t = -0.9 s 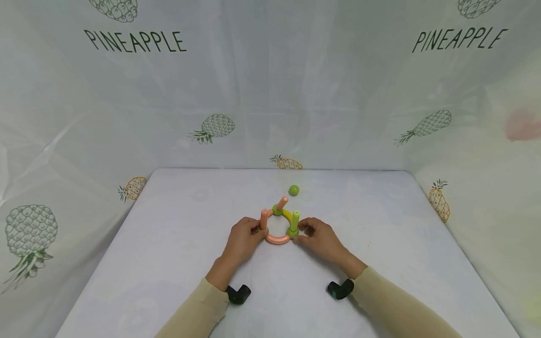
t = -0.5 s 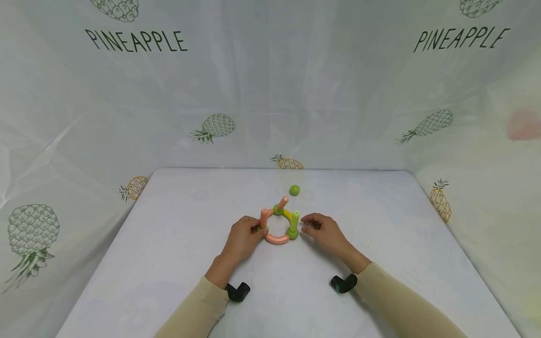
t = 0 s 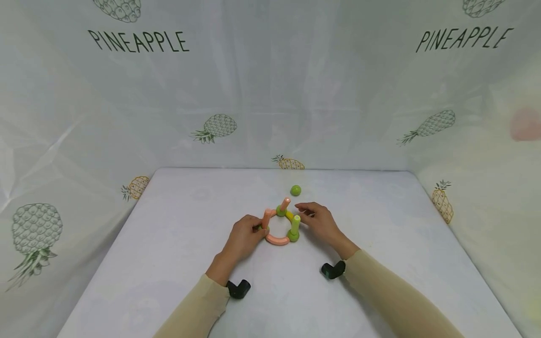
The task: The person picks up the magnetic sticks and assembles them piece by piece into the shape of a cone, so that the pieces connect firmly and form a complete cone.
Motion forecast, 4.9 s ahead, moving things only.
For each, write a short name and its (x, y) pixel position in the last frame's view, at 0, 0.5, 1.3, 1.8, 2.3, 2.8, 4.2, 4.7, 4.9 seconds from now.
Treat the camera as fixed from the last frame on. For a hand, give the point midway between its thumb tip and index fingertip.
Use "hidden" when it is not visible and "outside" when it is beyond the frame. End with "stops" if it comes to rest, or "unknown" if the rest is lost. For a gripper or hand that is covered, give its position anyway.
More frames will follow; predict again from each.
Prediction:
left hand: (268, 231) (268, 232) (268, 231) (268, 231) (267, 230) (261, 212) (263, 217) (264, 231) (266, 232)
right hand: (299, 212) (286, 209) (283, 213) (281, 213) (283, 213) (283, 213) (282, 212) (283, 213) (287, 213)

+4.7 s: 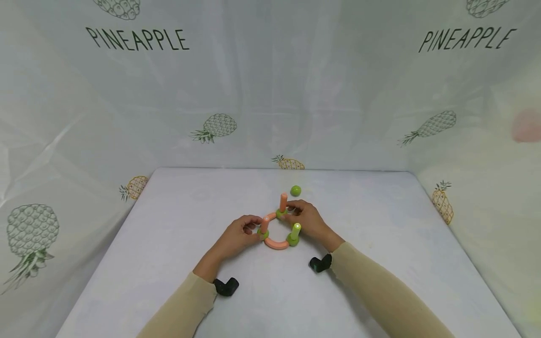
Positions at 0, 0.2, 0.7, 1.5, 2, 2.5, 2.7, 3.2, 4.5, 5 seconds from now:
green magnetic ball: (296, 191) (296, 191) (296, 191) (294, 191) (297, 195) (295, 187) (292, 187) (287, 192) (279, 206) (280, 206)
left hand: (264, 231) (266, 233) (266, 233) (266, 233) (266, 233) (267, 233) (266, 233) (267, 232) (271, 228) (269, 212)
right hand: (284, 214) (287, 213) (299, 204) (299, 184) (297, 193) (297, 187) (293, 187) (287, 193) (280, 209) (301, 215)

